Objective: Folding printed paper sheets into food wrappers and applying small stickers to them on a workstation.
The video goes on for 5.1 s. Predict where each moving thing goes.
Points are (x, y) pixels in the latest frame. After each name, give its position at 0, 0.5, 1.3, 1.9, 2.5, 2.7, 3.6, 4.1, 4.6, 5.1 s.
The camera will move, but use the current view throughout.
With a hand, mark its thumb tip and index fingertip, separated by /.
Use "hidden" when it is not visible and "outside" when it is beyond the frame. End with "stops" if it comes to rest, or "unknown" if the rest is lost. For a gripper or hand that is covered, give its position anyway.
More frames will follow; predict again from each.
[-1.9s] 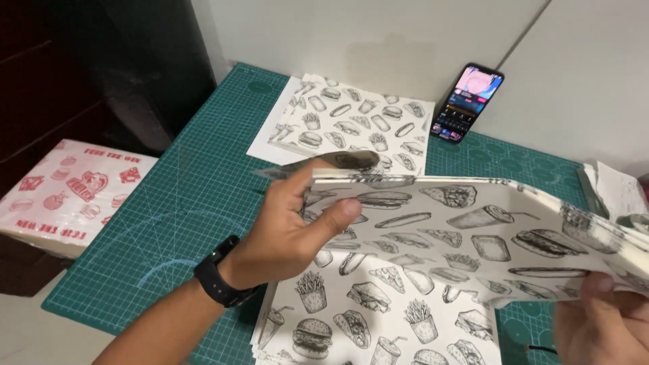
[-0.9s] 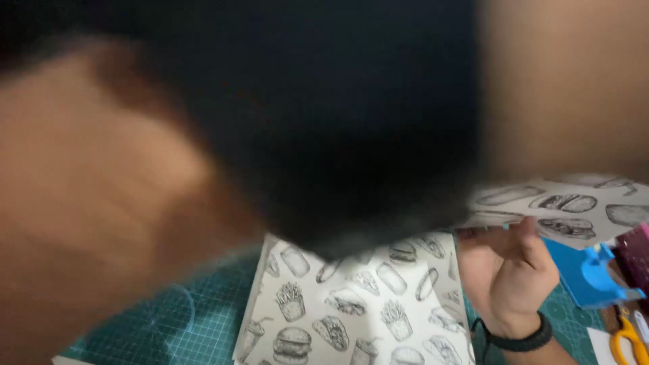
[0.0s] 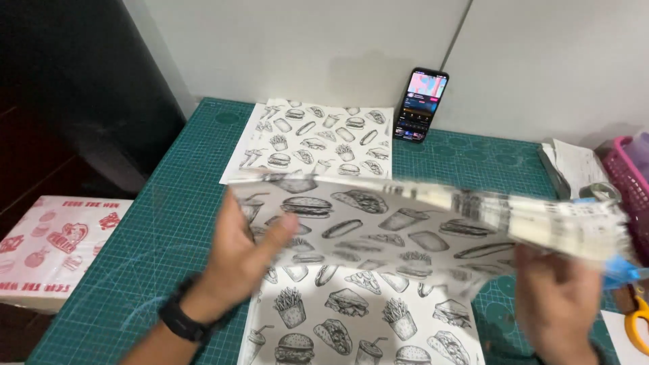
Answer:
bundle of food-print paper sheets: (416, 225) (422, 236) (168, 236) (167, 267) (257, 187) stops
stack of food-print paper sheets: (355, 316) (355, 316) (355, 316) (355, 316) (366, 304) (365, 309) (362, 306) (357, 306) stops
left hand: (292, 215)/(282, 185) (299, 232)/(309, 221) (72, 259)/(66, 244) (74, 254)/(64, 244) (359, 207)/(356, 212) (398, 218)/(398, 209) (415, 231)/(413, 217) (403, 221)/(404, 226) (400, 225)/(402, 227) (406, 229)/(406, 229)
right hand: (525, 245)/(548, 211) (515, 268)/(555, 225) (222, 168)/(227, 158) (204, 201)/(222, 180) (418, 219)/(418, 205) (432, 236)/(431, 213) (440, 244)/(445, 227) (444, 245)/(453, 224) stops

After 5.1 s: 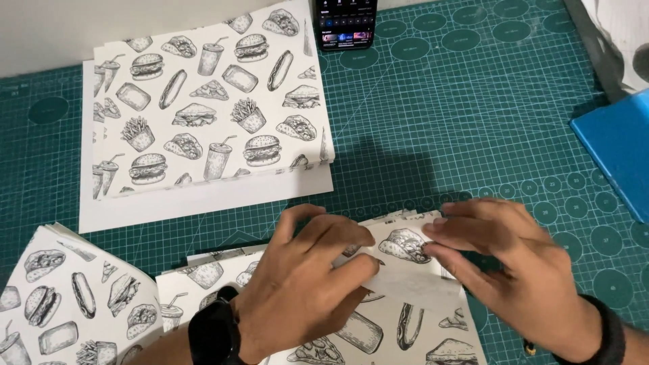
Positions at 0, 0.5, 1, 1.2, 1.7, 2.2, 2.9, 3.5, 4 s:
left hand: (360, 268)/(359, 274) (363, 259)/(376, 272) (351, 264)/(375, 278) (355, 258)/(373, 273) (355, 260)/(372, 273) (337, 268)/(358, 281) (363, 271)/(368, 280) (342, 270)/(367, 276) (354, 271)/(369, 272)
right hand: (433, 264)/(437, 229) (448, 257)/(453, 220) (460, 259)/(469, 240) (434, 257)/(440, 226) (439, 256)/(440, 226) (432, 259)/(441, 236) (452, 274)/(458, 252) (449, 277)/(456, 255) (440, 272)/(446, 242)

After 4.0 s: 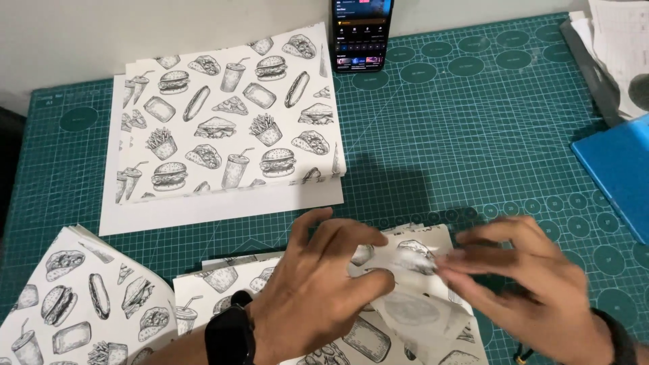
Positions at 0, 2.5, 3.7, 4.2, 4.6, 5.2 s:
stack of food-print paper sheets: (345, 324) outside (346, 324) stops
left hand: (363, 281)/(379, 281) (392, 299)/(377, 296) (368, 272)/(389, 287) (376, 289)/(373, 290) (394, 300)/(376, 284) (369, 268)/(390, 278)
right hand: (447, 284)/(453, 255) outside (474, 276)/(488, 263) (437, 278)/(451, 253) (445, 267)/(458, 234) (453, 260)/(462, 226)

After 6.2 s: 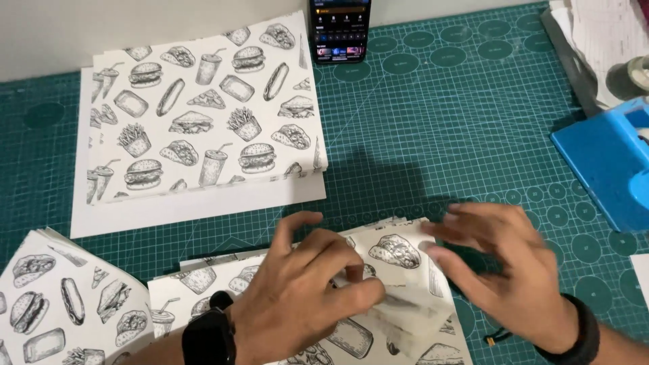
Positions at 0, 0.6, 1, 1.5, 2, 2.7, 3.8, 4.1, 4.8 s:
left hand: (350, 281)/(376, 289) (334, 268)/(376, 277) (346, 274)/(359, 284) (334, 276)/(362, 284) (332, 273)/(362, 283) (326, 276)/(356, 282) (333, 273)/(362, 282) (348, 285)/(365, 283) (331, 281)/(358, 286)
right hand: (435, 254)/(448, 222) (430, 262)/(441, 229) (430, 285)/(445, 262) (420, 263)/(427, 241) (425, 257)/(430, 238) (427, 274)/(436, 259) (422, 264)/(421, 243) (448, 287)/(454, 287) (424, 265)/(428, 239)

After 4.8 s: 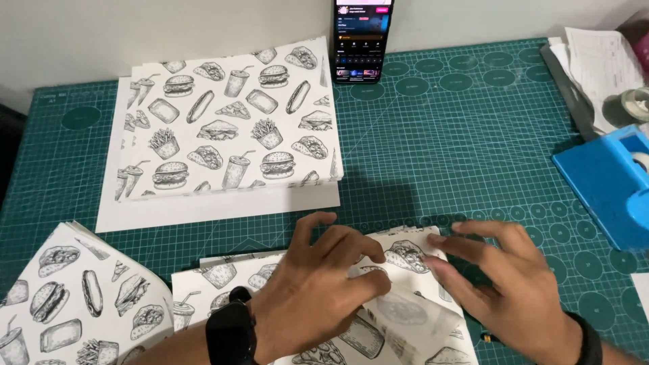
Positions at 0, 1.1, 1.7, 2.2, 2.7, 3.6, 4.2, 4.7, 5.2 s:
stack of food-print paper sheets: (335, 322) (335, 319) (334, 321) (333, 319) (336, 319) (332, 275) (329, 278) (328, 280) (326, 285)
left hand: (347, 281)/(374, 286) (356, 286)/(389, 287) (377, 295)/(371, 300) (363, 286)/(375, 287) (372, 290)/(384, 285) (401, 282)/(382, 278) (408, 295)/(386, 270) (398, 290)/(377, 276) (380, 279)/(369, 282)
right hand: (435, 271)/(440, 246) (453, 298)/(471, 288) (467, 282)/(477, 264) (464, 284)/(480, 261) (450, 292)/(471, 270) (431, 259)/(439, 232) (431, 263)/(434, 233) (446, 262)/(443, 237) (441, 283)/(449, 275)

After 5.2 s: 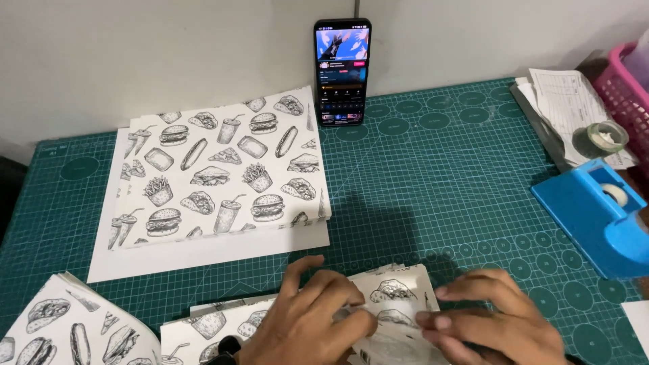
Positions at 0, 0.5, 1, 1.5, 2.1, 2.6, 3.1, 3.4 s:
stack of food-print paper sheets: (314, 335) (317, 340) (316, 342) (317, 343) (320, 354) stops
left hand: (368, 325)/(357, 330) (369, 330)/(360, 332) (383, 343)/(364, 332) (382, 350)/(369, 329) (362, 321)/(367, 332) (347, 324)/(368, 329) (356, 337)/(370, 330) (353, 314)/(361, 328)
right hand: (427, 328)/(433, 320) (420, 312)/(414, 286) (421, 310)/(418, 273) (424, 303)/(418, 275) (422, 308)/(420, 280) (444, 310)/(429, 290) (446, 324)/(448, 312) (421, 302)/(423, 277)

